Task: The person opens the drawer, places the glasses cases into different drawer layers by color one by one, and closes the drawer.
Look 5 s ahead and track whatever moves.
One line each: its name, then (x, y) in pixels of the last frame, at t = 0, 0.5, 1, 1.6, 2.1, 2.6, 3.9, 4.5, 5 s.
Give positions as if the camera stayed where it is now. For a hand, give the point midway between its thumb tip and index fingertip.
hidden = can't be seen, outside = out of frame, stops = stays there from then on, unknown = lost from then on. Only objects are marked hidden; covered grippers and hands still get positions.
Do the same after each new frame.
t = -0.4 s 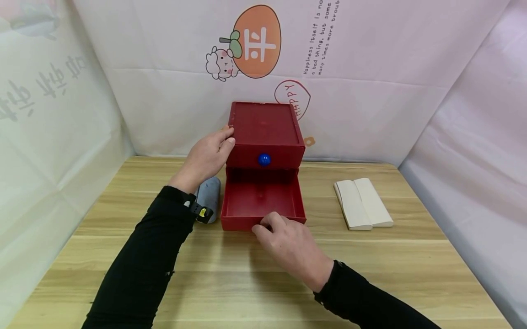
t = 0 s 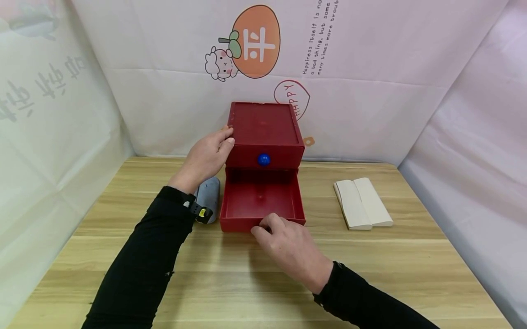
right hand: (264, 233) (264, 234) (264, 235) (264, 235) (264, 236) (264, 236) (277, 214) (315, 181) (333, 172)

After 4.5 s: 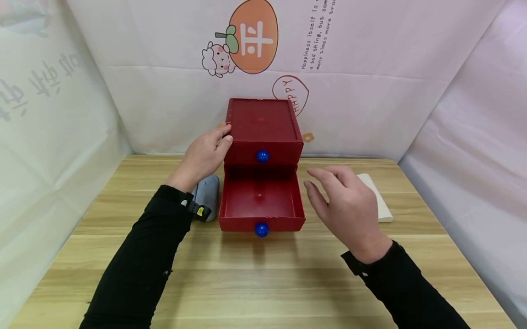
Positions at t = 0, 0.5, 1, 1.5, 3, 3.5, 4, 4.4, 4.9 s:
right hand: (314, 178) (332, 168) (333, 171) (332, 174) (303, 145) (295, 140) (290, 141) stops

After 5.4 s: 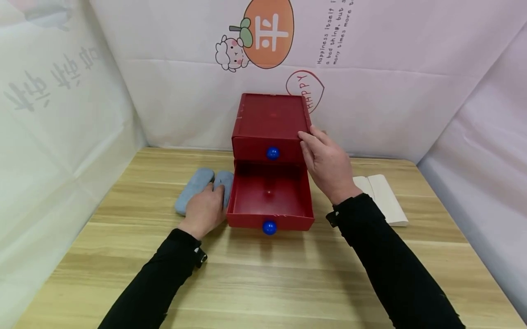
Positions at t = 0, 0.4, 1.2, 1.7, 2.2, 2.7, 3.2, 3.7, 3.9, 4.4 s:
gray-blue glasses case: (223, 190) (223, 192) (201, 189) (215, 184) (250, 188) (265, 187) (282, 187) (286, 189) stops
left hand: (232, 196) (230, 196) (204, 189) (220, 186) (253, 191) (269, 188) (284, 191) (289, 199) (294, 199) (298, 198)

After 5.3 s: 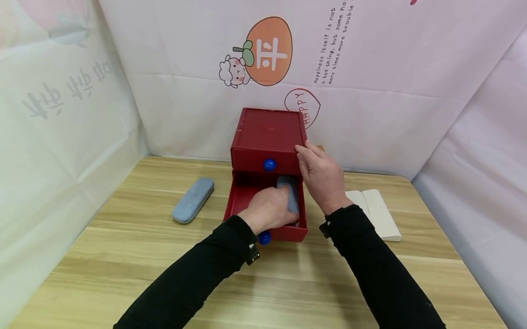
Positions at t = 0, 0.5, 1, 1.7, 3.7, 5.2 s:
gray-blue glasses case: (193, 200) (193, 200) (193, 200) (198, 192) (197, 200) (201, 193)
left hand: (297, 206) (291, 203) (270, 190) (206, 189) (202, 198) (207, 187)

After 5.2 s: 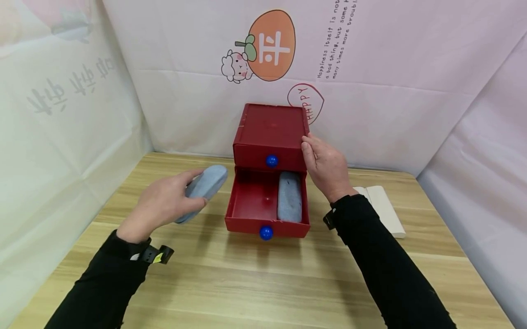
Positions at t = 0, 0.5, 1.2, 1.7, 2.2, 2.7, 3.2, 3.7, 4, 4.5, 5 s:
gray-blue glasses case: (203, 190) (224, 190) (252, 190) (256, 190) (264, 190) (267, 193) stops
left hand: (209, 184) (233, 185) (257, 185) (261, 188) (264, 194) (270, 195) (275, 195) stops

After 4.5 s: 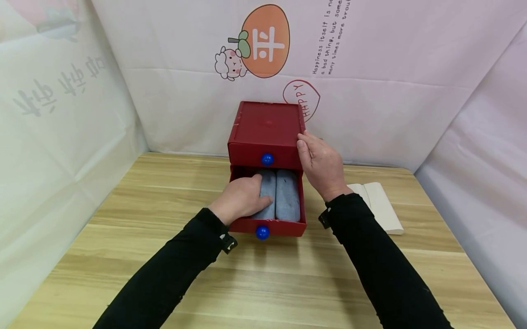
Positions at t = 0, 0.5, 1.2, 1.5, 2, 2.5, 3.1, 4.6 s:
left hand: (271, 191) (270, 191) (272, 186) (275, 196) (280, 231) (277, 236) (275, 234) (274, 217)

